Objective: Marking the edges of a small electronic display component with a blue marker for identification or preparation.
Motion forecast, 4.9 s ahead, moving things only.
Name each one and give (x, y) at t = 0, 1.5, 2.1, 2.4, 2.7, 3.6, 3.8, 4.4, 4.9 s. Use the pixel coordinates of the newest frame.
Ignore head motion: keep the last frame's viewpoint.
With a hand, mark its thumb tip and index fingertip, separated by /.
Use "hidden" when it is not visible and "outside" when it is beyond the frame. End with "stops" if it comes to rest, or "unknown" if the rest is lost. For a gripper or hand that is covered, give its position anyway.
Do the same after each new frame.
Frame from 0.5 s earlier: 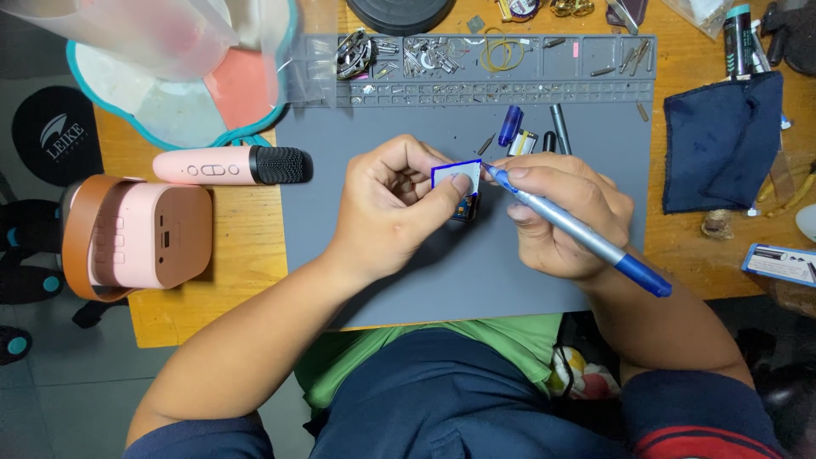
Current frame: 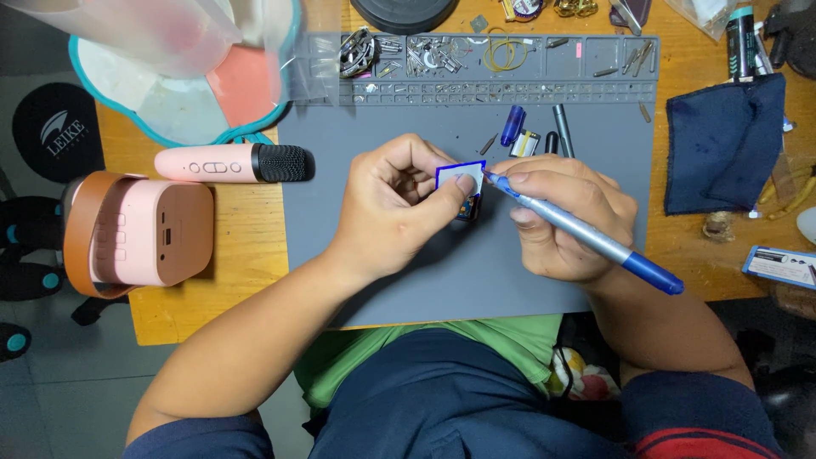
right hand: (511, 191)/(524, 181) (508, 196)/(520, 182) (501, 197)/(513, 187) (504, 196)/(519, 186) (502, 199)/(515, 188) (498, 208)/(513, 195) (497, 208)/(511, 195) (506, 203)/(515, 193) (504, 205)/(513, 195)

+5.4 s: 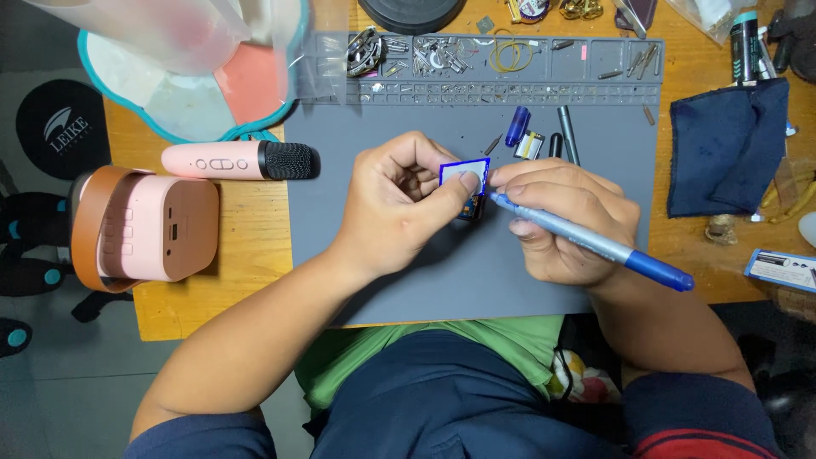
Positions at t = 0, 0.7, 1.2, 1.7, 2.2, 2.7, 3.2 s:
blue and silver marker: (590, 240) (588, 238) (599, 230) (585, 232) (616, 230) (603, 179) (576, 191)
small blue-edged display panel: (464, 176) (461, 174) (461, 177) (462, 177) (454, 166) (493, 194) (500, 211)
left hand: (465, 186)/(446, 189) (464, 183)/(447, 185) (464, 188)/(448, 187) (465, 186)/(448, 189) (459, 177)/(447, 173) (484, 201)/(496, 192) (493, 219)/(500, 210)
right hand: (505, 205)/(516, 195) (500, 210)/(512, 200) (520, 202)/(533, 185) (513, 193)/(526, 179) (541, 194)/(551, 176) (543, 239)/(571, 128) (519, 252)/(538, 154)

